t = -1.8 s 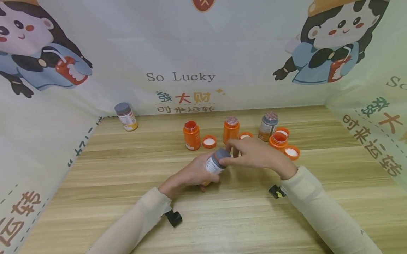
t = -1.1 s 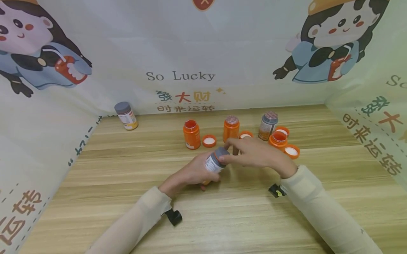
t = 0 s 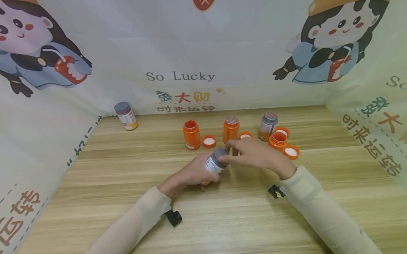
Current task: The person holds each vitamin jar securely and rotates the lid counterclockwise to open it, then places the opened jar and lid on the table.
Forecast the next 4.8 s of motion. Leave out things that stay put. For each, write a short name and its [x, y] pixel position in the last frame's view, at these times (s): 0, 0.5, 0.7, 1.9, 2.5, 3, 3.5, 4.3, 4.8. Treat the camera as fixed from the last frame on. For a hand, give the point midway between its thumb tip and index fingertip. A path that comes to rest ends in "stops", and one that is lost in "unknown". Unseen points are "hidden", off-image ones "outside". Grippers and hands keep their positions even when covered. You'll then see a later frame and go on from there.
grey vitamin jar with foil seal: [212, 167] [212, 168] [212, 167] [213, 167] [216, 166] [232, 148] [237, 151] stops
grey lid with orange inner rim: [221, 155] [222, 156] [221, 155] [224, 155] [241, 141] [258, 125] [258, 131] [248, 151] [248, 157]
left hand: [215, 167] [215, 167] [215, 167] [216, 167] [220, 165] [232, 141] [237, 146] [233, 149] [233, 149]
right hand: [216, 155] [216, 154] [216, 154] [217, 154] [230, 141] [244, 127] [245, 133] [242, 148] [241, 155]

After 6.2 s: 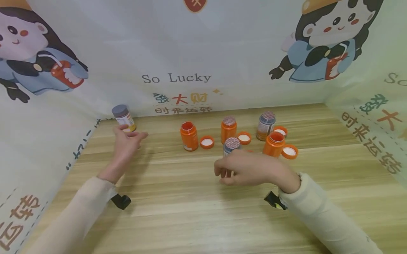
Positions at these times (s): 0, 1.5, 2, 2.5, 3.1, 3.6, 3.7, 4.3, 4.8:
grey vitamin jar with white and yellow label: [125, 121] [129, 125] [147, 143] [176, 170] [205, 180] [207, 180] [207, 180] [206, 181] [204, 179]
grey lid with orange inner rim: [120, 111] [124, 112] [148, 127] [184, 155] [214, 164] [215, 163] [214, 163] [213, 163] [211, 162]
left hand: [138, 127] [130, 116] [153, 134] [184, 161] [213, 172] [217, 173] [216, 174] [213, 177] [210, 176]
right hand: [215, 175] [214, 180] [213, 181] [209, 172] [209, 163] [211, 164] [212, 163] [209, 164] [202, 166]

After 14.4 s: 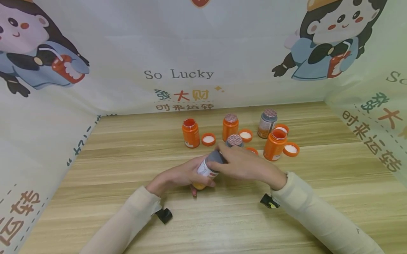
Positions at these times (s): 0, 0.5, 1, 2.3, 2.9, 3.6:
grey vitamin jar with white and yellow label: [205, 173] [205, 173] [205, 172] [189, 157] stops
grey lid with orange inner rim: [216, 158] [216, 158] [217, 159] [206, 136] [199, 153] [203, 161]
left hand: [212, 170] [212, 170] [211, 171] [192, 155] [189, 152] [188, 152]
right hand: [207, 156] [206, 156] [206, 157] [197, 134] [195, 148] [197, 152]

